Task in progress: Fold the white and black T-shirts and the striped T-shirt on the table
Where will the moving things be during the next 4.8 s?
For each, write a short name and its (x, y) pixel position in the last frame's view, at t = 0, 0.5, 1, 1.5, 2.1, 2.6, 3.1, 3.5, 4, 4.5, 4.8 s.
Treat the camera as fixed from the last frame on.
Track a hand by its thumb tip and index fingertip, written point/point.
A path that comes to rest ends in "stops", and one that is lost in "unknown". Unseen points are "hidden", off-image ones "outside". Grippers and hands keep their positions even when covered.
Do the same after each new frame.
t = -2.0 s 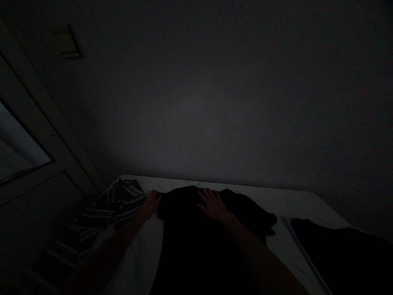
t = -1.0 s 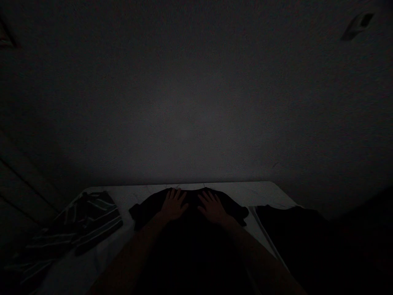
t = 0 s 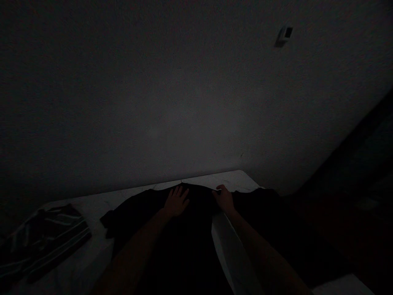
black T-shirt: (166, 241) (164, 242) (164, 241) (163, 240) (164, 239) (171, 251) (166, 276) (167, 280) (165, 282) (163, 273) (164, 274)
left hand: (189, 200)/(188, 190) (189, 200)/(188, 191) (194, 199)/(196, 190) (200, 201)/(197, 190) (205, 203)/(204, 194) (176, 239)/(177, 221) outside outside (214, 225)/(208, 224) (213, 209)/(210, 209) (219, 214)/(214, 215)
right hand: (214, 191)/(215, 188) (209, 201)/(212, 202) (212, 195)/(211, 191) (220, 202)/(218, 191) (216, 199)/(216, 191) (203, 207)/(204, 196) outside/(198, 271) outside outside outside outside

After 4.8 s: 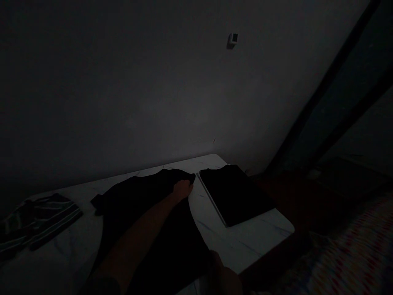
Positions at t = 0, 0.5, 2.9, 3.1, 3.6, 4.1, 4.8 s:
black T-shirt: (149, 229) (149, 229) (146, 235) (154, 232) (153, 234) (155, 236) (156, 235)
left hand: (192, 186)/(189, 188) (140, 270)/(147, 246) unknown
right hand: (211, 265)/(207, 254) (185, 239)/(180, 236) (120, 187)/(121, 186) (136, 188)/(137, 186) (138, 190)/(141, 184) unknown

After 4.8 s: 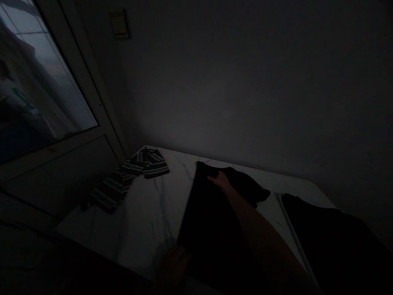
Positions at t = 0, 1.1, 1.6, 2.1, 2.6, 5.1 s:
black T-shirt: (219, 223) (217, 207) (216, 207) (216, 204) (216, 203) (220, 212)
left hand: (183, 258)/(191, 257) (194, 235)/(197, 217) unknown
right hand: (209, 176)/(213, 171) (196, 165)/(199, 164) (199, 164)/(197, 164) (201, 162)/(200, 158) (211, 170)/(216, 169) (259, 241)/(262, 231)

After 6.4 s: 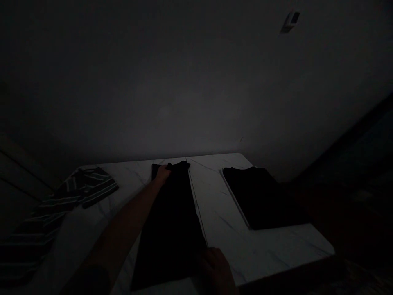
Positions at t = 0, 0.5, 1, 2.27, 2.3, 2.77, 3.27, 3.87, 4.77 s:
black T-shirt: (171, 221) (171, 218) (171, 220) (172, 203) (172, 203) (171, 202) (171, 195) stops
left hand: (173, 168)/(172, 169) (189, 191)/(192, 186) (192, 192)/(195, 192) (177, 171)/(175, 168) (177, 171)/(175, 169) (176, 167)/(177, 166) (174, 172)/(177, 165) (169, 171)/(171, 166) (154, 163)/(152, 160)
right hand: (198, 265)/(192, 257) (207, 266)/(198, 252) (200, 273)/(192, 263) (186, 177)/(182, 175) (186, 177)/(182, 175) (189, 172)/(185, 168) unknown

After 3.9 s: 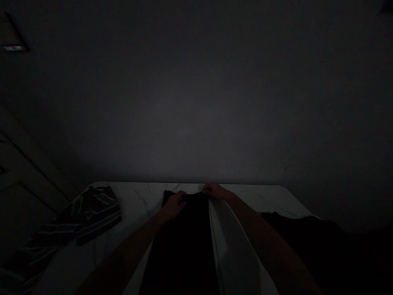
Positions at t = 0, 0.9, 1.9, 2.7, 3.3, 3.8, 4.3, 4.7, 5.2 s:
black T-shirt: (183, 246) (183, 243) (184, 249) (183, 250) (181, 254) (180, 256) (181, 248) (184, 242) (184, 241)
left hand: (183, 204)/(187, 196) (167, 188)/(166, 184) (181, 217)/(178, 218) (184, 226)/(186, 220) (183, 207)/(182, 207) (185, 209)/(189, 206) (205, 218)/(204, 205) stops
right hand: (201, 193)/(203, 194) (200, 192)/(202, 191) (182, 205)/(177, 202) (179, 200)/(177, 199) (200, 218)/(199, 214) (184, 260)/(182, 232) unknown

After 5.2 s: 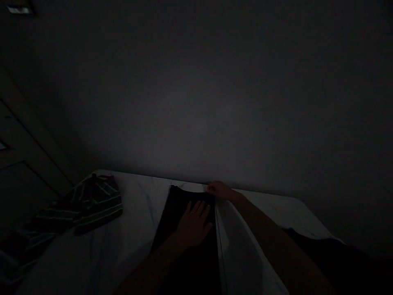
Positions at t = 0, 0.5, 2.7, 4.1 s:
black T-shirt: (186, 245) (184, 244) outside outside
left hand: (212, 225)/(210, 207) (189, 198)/(188, 189) unknown
right hand: (207, 191)/(208, 193) (205, 191)/(205, 192) outside (162, 201)/(165, 203)

